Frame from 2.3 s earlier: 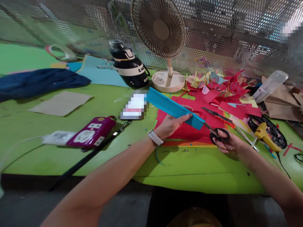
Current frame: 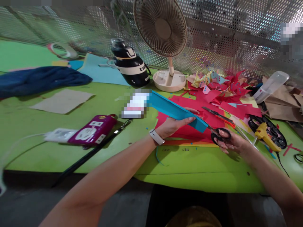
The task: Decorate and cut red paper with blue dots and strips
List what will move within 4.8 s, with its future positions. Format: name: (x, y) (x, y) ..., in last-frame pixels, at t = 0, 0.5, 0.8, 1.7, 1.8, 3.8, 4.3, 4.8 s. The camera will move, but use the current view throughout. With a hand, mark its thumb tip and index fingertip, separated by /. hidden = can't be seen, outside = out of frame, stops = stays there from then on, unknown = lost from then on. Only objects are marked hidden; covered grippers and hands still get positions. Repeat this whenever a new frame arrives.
wide blue paper strip: (178, 112) (178, 113) (179, 112) (182, 112) (182, 112) (184, 116) (186, 118) (186, 118)
left hand: (195, 118)/(197, 112) (197, 120)/(199, 112) (196, 120)/(197, 115) (192, 113)/(191, 114) (192, 113)/(191, 114) (190, 117)/(188, 117) (190, 123)/(188, 118) unknown

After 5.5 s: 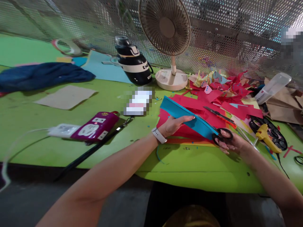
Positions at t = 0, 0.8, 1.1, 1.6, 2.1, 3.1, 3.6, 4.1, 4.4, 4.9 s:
wide blue paper strip: (188, 117) (188, 118) (188, 117) (183, 107) (190, 113) (179, 129) (178, 129) (175, 126) stops
black-handled scissors: (215, 131) (216, 131) (216, 131) (223, 118) (218, 124) stops
orange and black utility knife: (221, 115) (221, 115) (221, 115) (221, 115) (224, 118) (235, 114) (228, 135) (222, 132) (220, 128) (216, 134)
left hand: (190, 122)/(192, 119) (188, 125)/(194, 121) (190, 125)/(192, 122) (190, 106)/(184, 108) (196, 114)/(192, 112) (178, 128)/(184, 122) (197, 152)/(195, 128) (191, 155)/(196, 127) (193, 155)/(197, 128) (193, 155)/(198, 130)
right hand: (220, 131)/(216, 142) (222, 131)/(218, 143) (221, 131)/(217, 142) (225, 125)/(228, 125) (227, 124)/(229, 124) (234, 115)/(235, 116) (228, 137)/(225, 130) (223, 134)/(225, 125) (222, 131)/(220, 126) (218, 137)/(215, 130)

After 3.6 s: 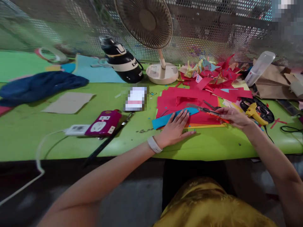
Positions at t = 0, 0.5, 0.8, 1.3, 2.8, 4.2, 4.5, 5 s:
orange and black utility knife: (217, 113) (214, 114) (212, 110) (208, 116) (205, 116) (201, 118) stops
left hand: (194, 134)/(191, 115) (190, 136)/(191, 113) (191, 136)/(192, 114) (191, 137)/(193, 116) (193, 139)/(193, 115) (188, 138)/(186, 116) stops
right hand: (219, 117)/(217, 112) (217, 117)/(219, 109) (215, 114)/(214, 110) (212, 120)/(209, 115) (209, 121)/(207, 115) (204, 122)/(204, 115) (205, 122)/(204, 116) (202, 121)/(202, 115)

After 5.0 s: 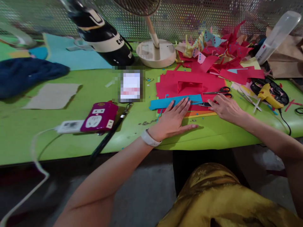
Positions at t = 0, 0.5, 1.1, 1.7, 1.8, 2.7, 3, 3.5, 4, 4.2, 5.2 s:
orange and black utility knife: (210, 105) (211, 104) (210, 105) (209, 107) (209, 106) (205, 107) (205, 107) (205, 107) (202, 107) stops
right hand: (210, 108)/(209, 101) (213, 107)/(211, 100) (211, 108)/(210, 102) (210, 110)/(208, 104) (210, 110)/(209, 103) (206, 110)/(206, 105) (207, 111)/(206, 104) (206, 110)/(206, 105) (202, 110)/(203, 104) stops

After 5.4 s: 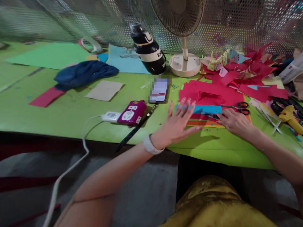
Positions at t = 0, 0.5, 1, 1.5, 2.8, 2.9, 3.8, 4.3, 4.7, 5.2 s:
orange and black utility knife: (217, 117) (223, 117) (218, 118) (216, 116) (207, 119) (208, 120) (259, 115) (257, 111) (255, 107) (253, 102)
thin blue paper strip: hidden hidden hidden hidden hidden hidden hidden hidden (204, 118) (206, 124)
left hand: (201, 126)/(195, 102) (211, 140)/(209, 115) (201, 134)/(197, 111) (202, 134)/(196, 112) (199, 129)/(195, 109) (198, 129)/(195, 111) (212, 115)/(209, 114) (215, 117)/(214, 116) (222, 111)/(214, 110) (220, 105)/(217, 107)
right hand: (219, 121)/(218, 115) (223, 120)/(223, 114) (217, 121)/(219, 117) (217, 120)/(218, 114) (210, 124)/(208, 116) (213, 125)/(210, 116) (250, 106)/(249, 105) (243, 111)/(240, 108) (243, 112)/(241, 109) (246, 113)/(243, 109)

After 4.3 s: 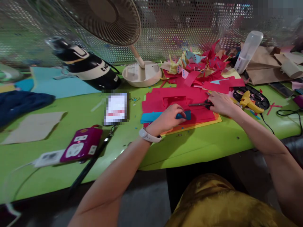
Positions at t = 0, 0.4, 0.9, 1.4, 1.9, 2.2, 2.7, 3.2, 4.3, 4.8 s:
black-handled scissors: (203, 104) (203, 105) (207, 105) (204, 101) (200, 112) stops
orange and black utility knife: (218, 103) (216, 100) (213, 96) stops
thin blue paper strip: hidden (171, 124) (173, 130) stops
left hand: (186, 119)/(185, 119) (187, 113)/(182, 113) (183, 107)/(182, 109) (182, 106)/(182, 110) (182, 106)/(184, 104) (182, 107)/(183, 106) (181, 107)/(183, 106) (182, 107)/(184, 107) (183, 108)/(183, 109) (181, 107)/(183, 107)
right hand: (211, 106)/(210, 103) (212, 106)/(210, 103) (215, 106)/(212, 104) (208, 108)/(210, 105) (201, 120)/(207, 119) (200, 123)/(207, 121) stops

